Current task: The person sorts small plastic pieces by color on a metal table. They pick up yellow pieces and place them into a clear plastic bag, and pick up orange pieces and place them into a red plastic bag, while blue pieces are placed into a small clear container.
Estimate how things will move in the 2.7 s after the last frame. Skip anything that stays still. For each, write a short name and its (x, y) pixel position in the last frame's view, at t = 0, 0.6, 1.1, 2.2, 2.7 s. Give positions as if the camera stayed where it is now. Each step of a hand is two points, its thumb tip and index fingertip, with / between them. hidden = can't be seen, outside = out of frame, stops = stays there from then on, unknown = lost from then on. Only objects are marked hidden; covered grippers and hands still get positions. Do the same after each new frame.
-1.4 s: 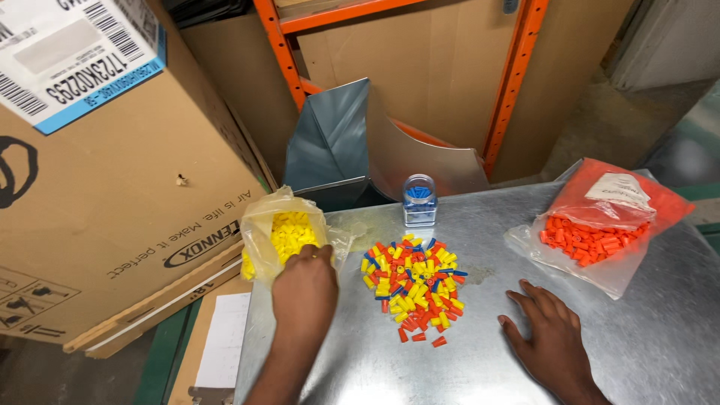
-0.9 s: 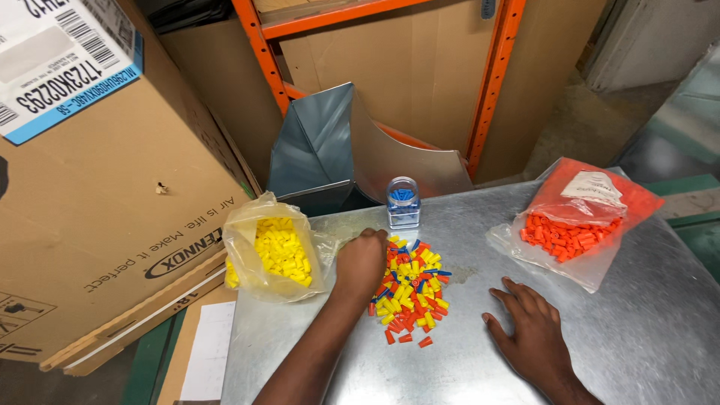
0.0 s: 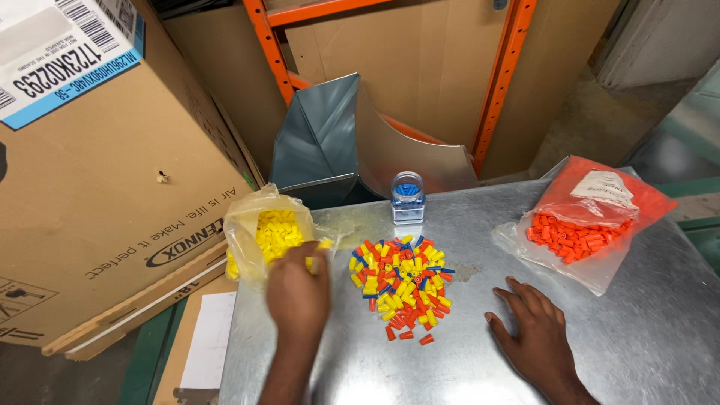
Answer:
left hand: (330, 254)/(328, 245) (384, 248)/(385, 236) (386, 244)/(384, 234) (409, 184)/(403, 173) (413, 251)/(410, 244)

